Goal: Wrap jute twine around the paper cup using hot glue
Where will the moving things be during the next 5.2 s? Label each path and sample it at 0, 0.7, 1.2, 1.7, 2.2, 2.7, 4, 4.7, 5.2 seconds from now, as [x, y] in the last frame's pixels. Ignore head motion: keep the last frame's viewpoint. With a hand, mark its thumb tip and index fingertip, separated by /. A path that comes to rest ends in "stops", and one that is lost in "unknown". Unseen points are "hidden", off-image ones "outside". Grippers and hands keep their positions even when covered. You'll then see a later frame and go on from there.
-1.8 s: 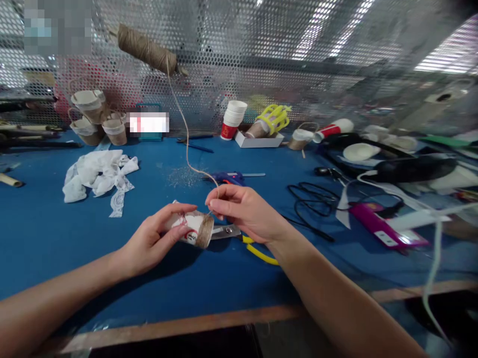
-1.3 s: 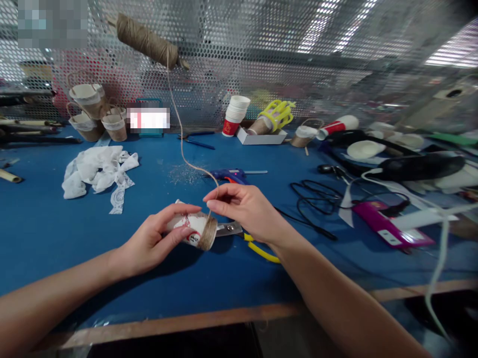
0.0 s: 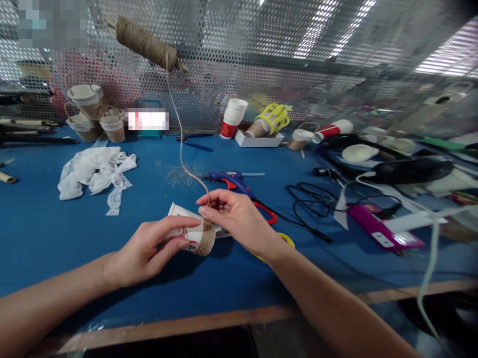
white paper cup partly wrapped in twine: [193, 231] [180, 212] [187, 214] [183, 213] [185, 214] [185, 214] [176, 204] stops
blue hot glue gun: [232, 180] [232, 180] [232, 180] [232, 180] [232, 180] [232, 180] [246, 169] [228, 203] [227, 207]
strand of jute twine: [181, 149] [175, 143] [173, 145] [171, 145] [176, 144] [175, 144] [171, 138] stops
left hand: [182, 240]/[198, 223] [176, 206]/[182, 195] [179, 219]/[187, 200] [177, 208]/[183, 196] [180, 221]/[189, 203] [181, 218]/[194, 204] [174, 208]/[181, 197] [173, 204]/[178, 195] [173, 203]/[179, 195]
right hand: [199, 210]/[198, 205] [192, 216]/[200, 213] [197, 207]/[206, 214] [193, 218]/[204, 217] [193, 217]/[208, 218] [192, 221]/[208, 222] [230, 184]/[234, 185] [221, 215]/[241, 228] [223, 217]/[222, 220]

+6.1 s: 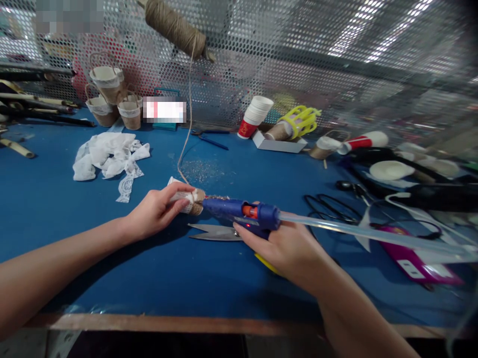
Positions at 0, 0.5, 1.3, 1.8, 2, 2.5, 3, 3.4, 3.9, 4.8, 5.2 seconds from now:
blue hot glue gun: [247, 213] [248, 211] [250, 210] [249, 204] [249, 202] [252, 204] [251, 205] [249, 213] [250, 201] [248, 197] [248, 197]
left hand: [185, 200]/[192, 191] [185, 201]/[193, 191] [186, 204]/[194, 193] [185, 206]/[194, 196] [186, 207]/[194, 197] [185, 207]/[194, 198] [185, 204]/[194, 194] [184, 203]/[192, 192] [185, 208]/[194, 199] stops
right hand: [240, 221]/[236, 225] [245, 216]/[238, 223] [245, 219]/[238, 222] [240, 212]/[258, 229] [239, 212]/[254, 226] [241, 215]/[258, 230] [239, 217]/[262, 233] [241, 223]/[259, 239] [238, 213]/[260, 227] [236, 211]/[256, 229] [236, 212]/[254, 226]

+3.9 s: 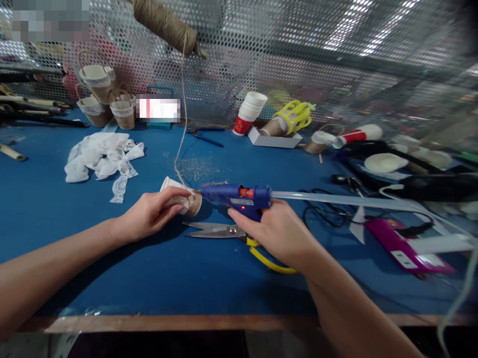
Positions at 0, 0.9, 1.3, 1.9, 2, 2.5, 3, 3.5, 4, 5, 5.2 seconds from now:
white paper cup partly wrapped in twine: [184, 199] [184, 199] [184, 199] [183, 199] [183, 199] [183, 199] [183, 199] [185, 201] [194, 221] [199, 231] [198, 232]
blue hot glue gun: [242, 197] [240, 193] [240, 192] [243, 203] [242, 205] [244, 197] [238, 189] [248, 170] [243, 180] stops
strand of jute twine: [184, 132] [184, 131] [185, 131] [184, 131] [184, 131] [185, 132] [184, 132] [181, 129] [185, 133] [204, 140] [202, 142]
left hand: [179, 206]/[188, 197] [181, 207]/[190, 199] [180, 208]/[189, 199] [178, 201]/[185, 192] [178, 201]/[186, 192] [179, 204]/[186, 195] [180, 205]/[189, 197] [181, 211]/[191, 201] [191, 243]/[204, 233] [191, 236]/[205, 219] [190, 241]/[203, 224]
right hand: [232, 209]/[253, 223] [230, 208]/[250, 224] [230, 208]/[248, 222] [232, 218]/[250, 229] [231, 219]/[251, 231] [231, 211]/[253, 227] [225, 204]/[237, 217] [240, 176]/[248, 186] [209, 188]/[206, 202] [209, 192]/[211, 193] [206, 194]/[208, 196]

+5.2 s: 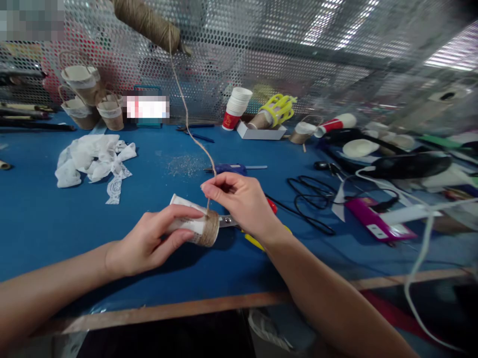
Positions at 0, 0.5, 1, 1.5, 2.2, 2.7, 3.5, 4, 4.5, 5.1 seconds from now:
white paper cup partly wrapped in twine: [196, 224] [195, 222] [194, 221] [188, 210] [185, 197] [182, 197] [179, 198] [188, 209] [191, 220] [181, 203]
strand of jute twine: [193, 138] [189, 138] [186, 137] [180, 133] [180, 124] [177, 122] [179, 123] [180, 129] [174, 130] [166, 124]
left hand: [189, 232]/[200, 215] [187, 237]/[202, 227] [191, 243]/[201, 235] [184, 232]/[195, 221] [181, 213]/[186, 182] [179, 201]/[184, 181] [177, 194]/[181, 183] [182, 207]/[194, 193] [186, 211]/[196, 201] [176, 197]/[180, 192]
right hand: [201, 187]/[203, 189] [197, 194]/[199, 197] [195, 200]/[197, 200] [209, 176]/[210, 196] [201, 187]/[207, 197] [195, 194]/[205, 201] [189, 206]/[203, 207] [207, 182]/[191, 181] [203, 180]/[182, 192] [242, 164]/[242, 167]

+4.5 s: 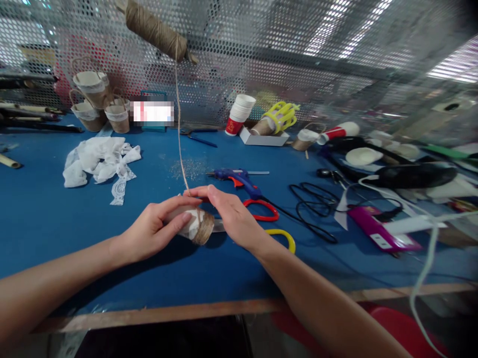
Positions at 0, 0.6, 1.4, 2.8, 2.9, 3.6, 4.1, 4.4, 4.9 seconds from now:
white paper cup partly wrapped in twine: [193, 223] [184, 206] [180, 198] stops
blue hot glue gun: [236, 178] [241, 178] [242, 181] [236, 197] [237, 197] [238, 201] [238, 201] [235, 204] [235, 205]
strand of jute twine: [179, 135] [172, 129] [172, 126] [172, 129] stops
left hand: [188, 214]/[199, 205] [179, 200]/[183, 195] [176, 194]/[179, 188] stops
right hand: [207, 185]/[185, 195] [244, 169]/[244, 172] [227, 198]/[226, 200] [227, 208]/[240, 221] [227, 209]/[243, 223] [230, 213]/[233, 221] stops

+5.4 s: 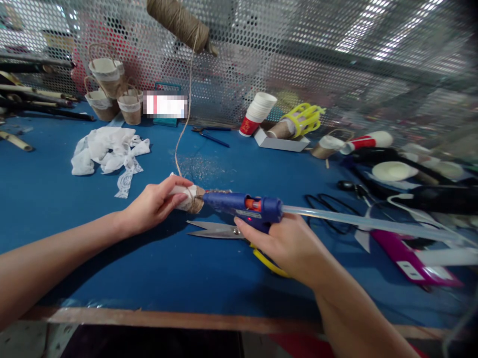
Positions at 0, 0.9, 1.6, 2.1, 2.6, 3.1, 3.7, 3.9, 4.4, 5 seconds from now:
blue hot glue gun: [249, 207] [245, 195] [249, 196] [250, 199] [252, 200] [252, 204] stops
right hand: [242, 217]/[238, 222] [233, 208]/[249, 226] [234, 210]/[254, 227] [236, 212]/[253, 228] [236, 212]/[256, 232] [238, 217]/[255, 235] [239, 219]/[255, 233] [239, 217]/[252, 231] [238, 219]/[249, 229] [237, 218]/[258, 235]

